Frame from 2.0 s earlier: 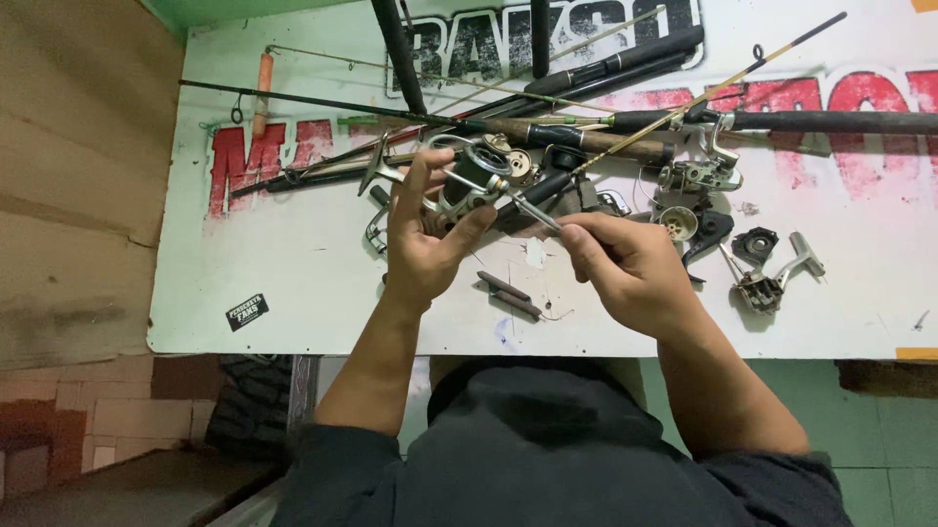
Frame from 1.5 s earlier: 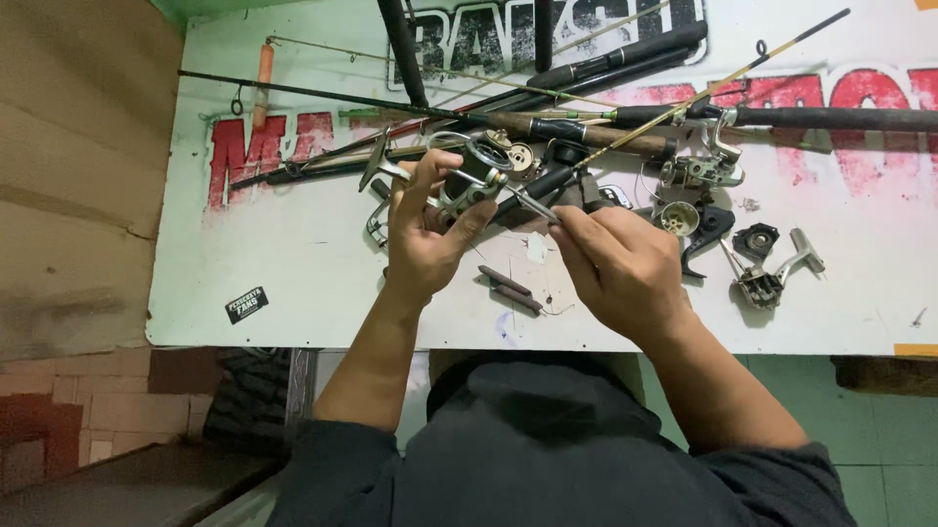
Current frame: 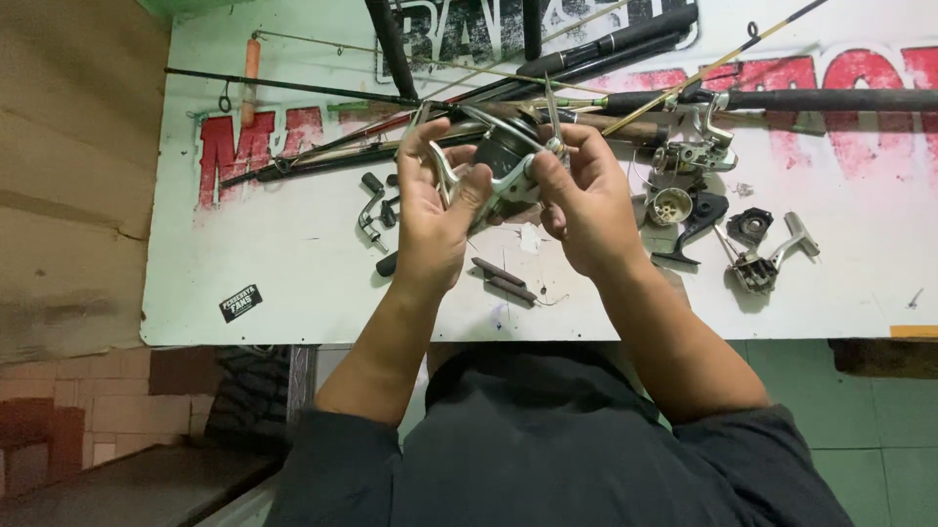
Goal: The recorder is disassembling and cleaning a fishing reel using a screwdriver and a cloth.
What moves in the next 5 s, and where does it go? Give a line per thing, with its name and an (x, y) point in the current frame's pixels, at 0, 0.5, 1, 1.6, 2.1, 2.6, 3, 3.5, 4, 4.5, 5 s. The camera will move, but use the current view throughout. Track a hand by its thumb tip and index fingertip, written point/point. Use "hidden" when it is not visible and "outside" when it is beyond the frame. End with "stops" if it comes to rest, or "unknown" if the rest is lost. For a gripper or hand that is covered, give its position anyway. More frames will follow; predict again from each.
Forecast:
silver spinning reel with dark spool: (495, 165) (494, 169) (427, 163) (425, 162) (425, 163) (429, 163) (433, 162) (432, 153) (433, 136) (452, 145) (502, 169)
screwdriver with clear handle: (555, 135) (577, 139) (557, 169) (527, 222) (527, 225) (531, 222) (526, 226) (522, 212) (536, 218) (540, 215) (582, 151)
left hand: (485, 170)/(442, 117) (456, 159)/(449, 154) (387, 152)/(442, 145) (403, 162)/(422, 141) (408, 169)/(420, 149) (417, 166)/(422, 149) (421, 164)/(426, 148) (420, 158)/(426, 140) (384, 117)/(438, 117) (385, 129)/(428, 122) (456, 147)/(499, 153)
right hand: (546, 152)/(547, 128) (536, 164)/(538, 146) (561, 192)/(563, 168) (539, 231)/(520, 217) (547, 234)/(522, 224) (551, 226)/(526, 219) (539, 235)/(517, 221) (545, 225)/(527, 213) (536, 231)/(528, 202) (540, 230)/(535, 205) (548, 182)/(554, 151)

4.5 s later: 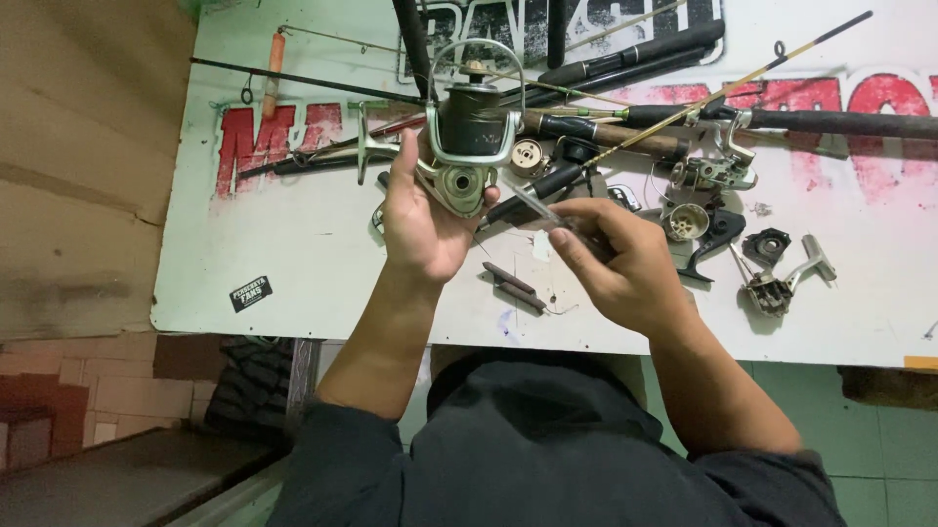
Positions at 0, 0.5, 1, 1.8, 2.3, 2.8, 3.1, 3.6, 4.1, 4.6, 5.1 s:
silver spinning reel with dark spool: (469, 143) (518, 170) (540, 163) (450, 170) (450, 160) (463, 161) (470, 158) (473, 169) (488, 158) (494, 154) (451, 134)
screwdriver with clear handle: (554, 218) (600, 156) (615, 153) (552, 218) (530, 239) (532, 240) (542, 244) (532, 240) (539, 239) (540, 235) (543, 221)
left hand: (402, 124)/(446, 119) (473, 145)/(515, 154) (487, 155)/(520, 176) (373, 165)/(465, 112) (386, 170)/(472, 132) (404, 170)/(474, 123) (432, 179)/(471, 118) (494, 212)/(491, 171) (495, 194)/(480, 130) (488, 165)/(475, 121) (371, 104)/(479, 83)
right hand: (553, 234)/(549, 208) (564, 185)/(571, 154) (566, 166)/(575, 149) (548, 233)/(540, 204) (535, 250)/(522, 232) (536, 247)/(519, 232) (537, 249)/(524, 231) (543, 238)/(533, 250) (545, 247)/(530, 235) (548, 245)/(540, 232) (552, 240)/(537, 209)

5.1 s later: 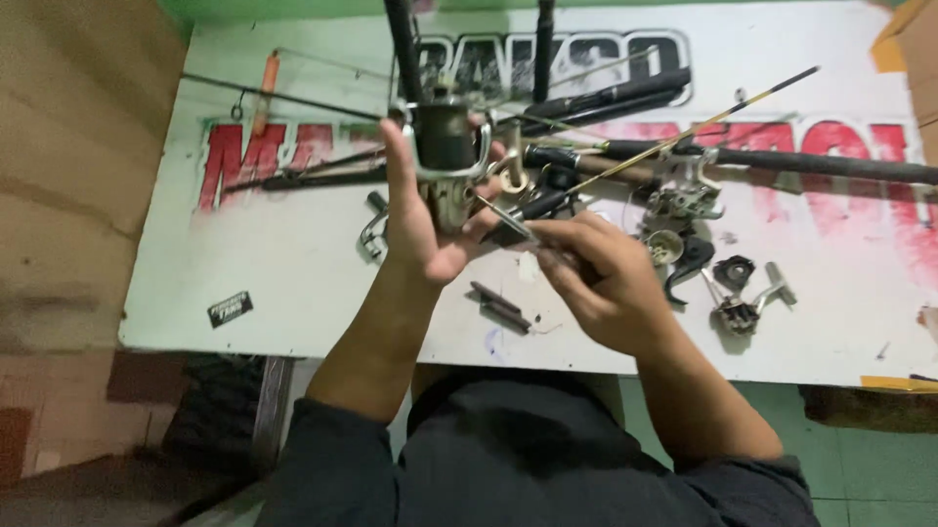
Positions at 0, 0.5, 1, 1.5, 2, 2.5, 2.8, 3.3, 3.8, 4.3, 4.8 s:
silver spinning reel with dark spool: (446, 157) (464, 165) (474, 162) (474, 165) (471, 164) (437, 162) (437, 161) (441, 158) (446, 160) (465, 165) (473, 168)
screwdriver with clear handle: (531, 237) (528, 244) (530, 246) (519, 245) (516, 242) (535, 249) (523, 258) (530, 255) (525, 244) (543, 197) (529, 210)
left hand: (373, 126)/(472, 112) (399, 137)/(491, 131) (434, 164)/(489, 148) (446, 172)/(478, 138) (438, 160)/(476, 134) (371, 150)/(461, 130) (371, 154)/(456, 127) (401, 164)/(445, 124) (435, 181)/(438, 130) (455, 175)/(449, 136) (474, 186)/(452, 152)
right hand: (539, 255)/(525, 226) (532, 264)/(528, 237) (539, 265)/(529, 242) (527, 250)/(520, 237) (534, 233)/(532, 243) (532, 267)/(531, 240) (524, 277)/(518, 251) (532, 272)/(524, 246) (530, 258)/(521, 243) (506, 226)/(525, 194) (505, 207)/(507, 200)

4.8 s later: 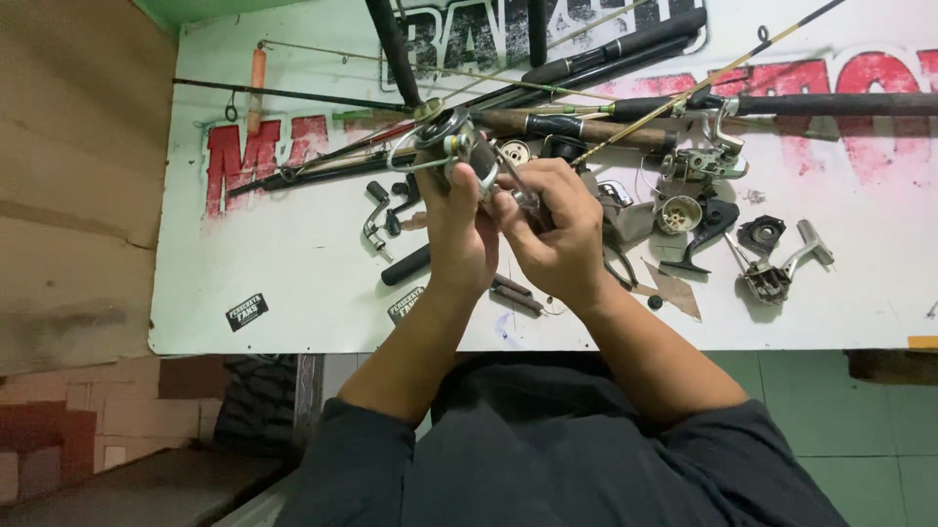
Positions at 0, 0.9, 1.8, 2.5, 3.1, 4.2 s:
silver spinning reel with dark spool: (463, 151) (467, 156) (425, 140) (438, 147) (428, 140) (436, 138)
screwdriver with clear handle: (526, 193) (534, 212) (517, 246) (514, 252) (502, 248) (521, 241)
left hand: (464, 171)/(442, 133) (444, 174)/(444, 135) (347, 139)/(446, 97) (371, 163)/(457, 124) (352, 159)/(447, 105) (364, 150)/(440, 96)
right hand: (500, 191)/(502, 183) (508, 193)/(512, 172) (526, 260)/(513, 241) (527, 257)/(504, 256) (522, 250)/(501, 238) (526, 245)/(547, 245)

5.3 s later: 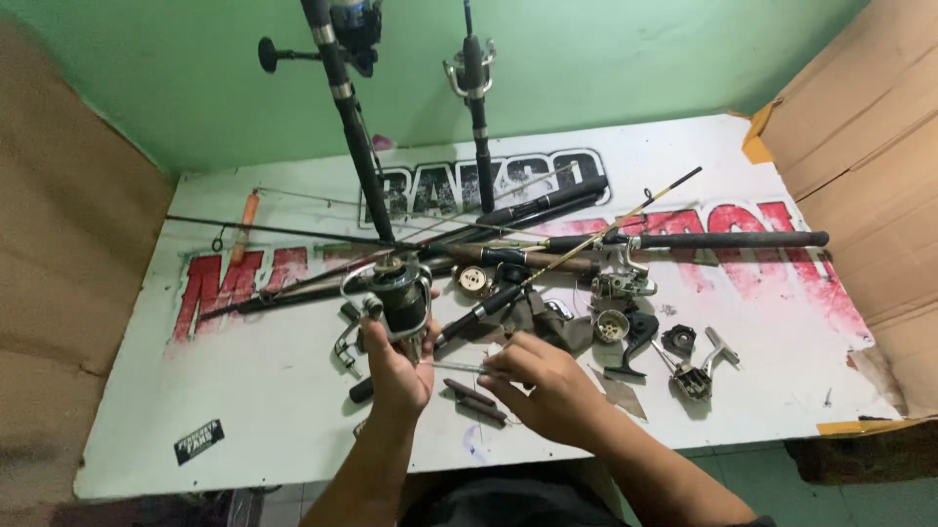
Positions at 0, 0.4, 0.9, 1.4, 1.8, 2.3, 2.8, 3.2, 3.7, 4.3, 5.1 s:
silver spinning reel with dark spool: (403, 303) (401, 310) (400, 310) (404, 310) (409, 312) (408, 312) (409, 311) (410, 279) (412, 258) (390, 262) (389, 279)
screwdriver with clear handle: (484, 370) (485, 376) (484, 378) (486, 378) (488, 380) (489, 383) (490, 383) (478, 355) (491, 345) (499, 343) (484, 330)
left hand: (365, 324)/(413, 281) (367, 329)/(409, 290) (365, 331)/(407, 290) (369, 327)/(416, 291) (377, 329)/(413, 294) (375, 329)/(421, 293) (375, 329)/(416, 290) (363, 289)/(411, 261) (364, 262)/(424, 232) (341, 267)/(406, 231) (358, 272)/(434, 237)
right hand: (484, 383)/(488, 372) (487, 389)/(497, 378) (485, 391)/(497, 381) (491, 389)/(497, 379) (478, 394)/(489, 374) (481, 399)/(484, 371) (480, 400)/(495, 375) (478, 370)/(481, 345) (480, 368)/(493, 326) (493, 361)/(509, 339) (488, 343)/(488, 322)

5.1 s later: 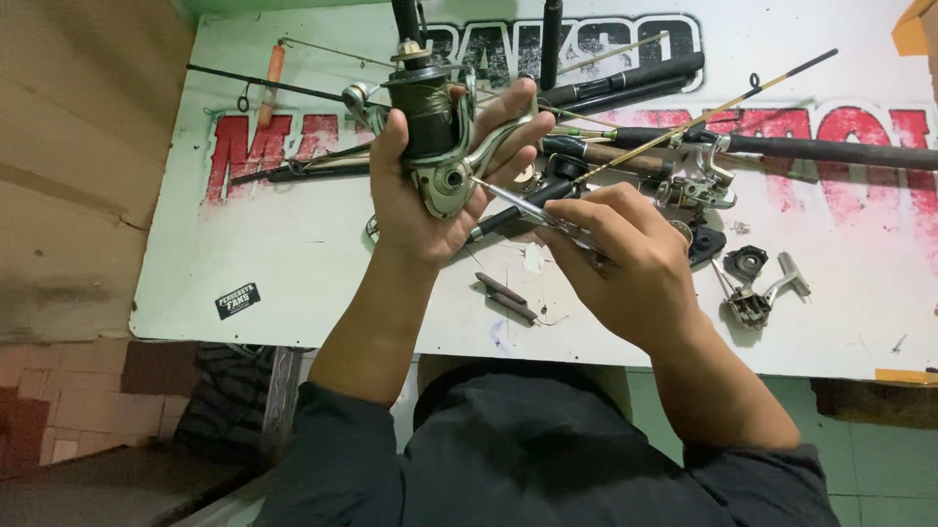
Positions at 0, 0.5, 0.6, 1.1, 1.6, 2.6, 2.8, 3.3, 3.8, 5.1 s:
silver spinning reel with dark spool: (434, 135) (452, 139) (460, 141) (488, 138) (516, 163) (519, 181) (512, 187) (475, 198) (568, 206) (512, 257)
screwdriver with clear handle: (545, 215) (537, 220) (535, 220) (528, 211) (534, 227) (542, 244) (542, 249) (563, 217) hidden (575, 264)
left hand: (396, 119)/(497, 83) (460, 174)/(489, 80) (451, 162)/(502, 103) (478, 129)/(506, 117) (536, 159)/(520, 152) (519, 181)/(515, 187) (514, 177)/(514, 186) (448, 175)/(485, 169) (544, 239)/(544, 190) (500, 276)/(478, 246)
right hand: (547, 231)/(554, 205) (540, 236)/(540, 213) (551, 226)/(543, 214) (544, 218)/(540, 209) (543, 233)/(539, 222) (537, 261)/(544, 245) (537, 265)/(543, 247) (567, 231)/(562, 223) (579, 218)/(582, 192) (539, 279)/(554, 231)

